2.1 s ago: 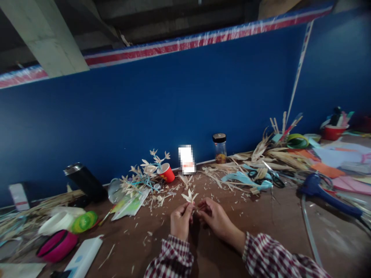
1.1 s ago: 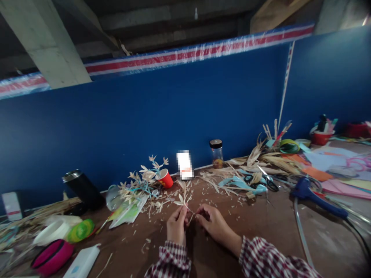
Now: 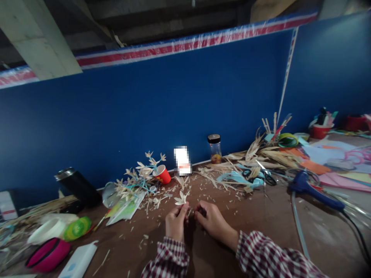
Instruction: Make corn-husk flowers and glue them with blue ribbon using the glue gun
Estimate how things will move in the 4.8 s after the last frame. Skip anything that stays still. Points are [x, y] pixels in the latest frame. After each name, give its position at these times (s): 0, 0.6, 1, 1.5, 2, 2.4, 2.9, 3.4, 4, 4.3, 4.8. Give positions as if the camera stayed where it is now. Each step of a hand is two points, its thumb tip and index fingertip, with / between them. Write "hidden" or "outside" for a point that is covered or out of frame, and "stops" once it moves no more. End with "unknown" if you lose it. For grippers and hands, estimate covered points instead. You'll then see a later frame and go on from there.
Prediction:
left hand: [187, 204]/[189, 206] [188, 206]/[190, 207] [189, 206]/[190, 209] [189, 204]/[192, 208] [188, 204]/[190, 210] [189, 204]/[191, 209] [190, 205]/[193, 207] [192, 206]/[193, 209] [192, 208]/[191, 213] [193, 208]/[192, 213] [193, 207]/[192, 209]

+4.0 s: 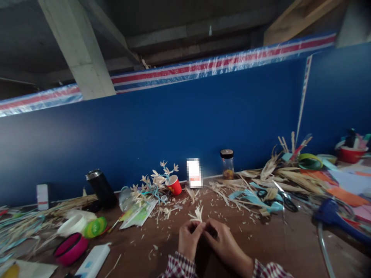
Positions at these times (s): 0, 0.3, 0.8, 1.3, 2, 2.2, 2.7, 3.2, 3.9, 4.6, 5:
right hand: [205, 230]/[204, 233] [205, 231]/[205, 236] [205, 228]/[205, 233] [204, 230]/[204, 234] [206, 228]/[205, 232] [205, 228]/[204, 232] [206, 224]/[204, 222] [205, 224]/[205, 226] stops

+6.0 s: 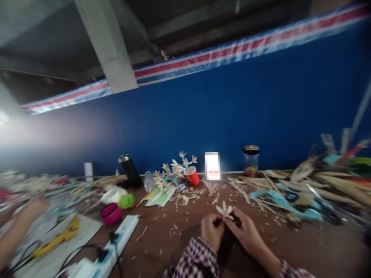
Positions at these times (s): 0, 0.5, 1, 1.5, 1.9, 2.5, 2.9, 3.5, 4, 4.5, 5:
corn-husk flower: [224, 211] [224, 212] [224, 210] [224, 210] [224, 210] [225, 210] [224, 209] [219, 205] stops
right hand: [224, 216]/[223, 216] [224, 219]/[223, 216] [224, 215]/[225, 217] [224, 215]/[223, 215] [225, 215]/[225, 216] [225, 214]/[224, 216] [226, 214]/[223, 215] outside outside unknown

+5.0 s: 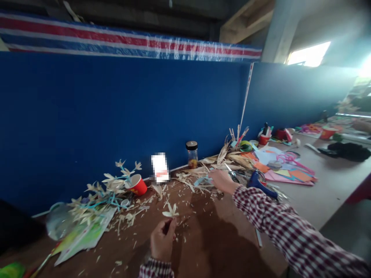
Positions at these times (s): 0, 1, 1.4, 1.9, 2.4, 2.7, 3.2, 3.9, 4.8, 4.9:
long light-blue ribbon: [203, 181] [211, 182] [210, 181] [219, 177] [207, 185] [202, 188] [199, 178] [197, 204] [290, 215] [290, 215]
right hand: [212, 181]/[211, 180] [222, 182]/[222, 182] [226, 183]/[223, 185] [212, 153]/[210, 156] unknown

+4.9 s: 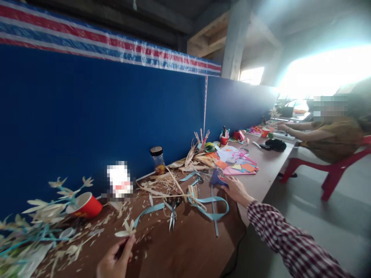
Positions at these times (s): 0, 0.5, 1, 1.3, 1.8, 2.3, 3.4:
corn-husk flower: [127, 231] [124, 230] [121, 233] [123, 231] [118, 231] [118, 229] [125, 228]
blue glue gun: [217, 180] [219, 176] [225, 165] [231, 160] [174, 209] [107, 257] hidden
left hand: [134, 236]/[133, 240] [133, 236]/[132, 235] [131, 237]/[130, 234] [131, 237]/[130, 233] [122, 240]/[125, 236] [118, 240]/[122, 240] [125, 241]/[127, 239]
right hand: [224, 186]/[222, 181] [227, 182]/[222, 175] [230, 173]/[228, 165] [235, 168]/[235, 161] [187, 208]/[186, 212] [150, 247]/[149, 241] unknown

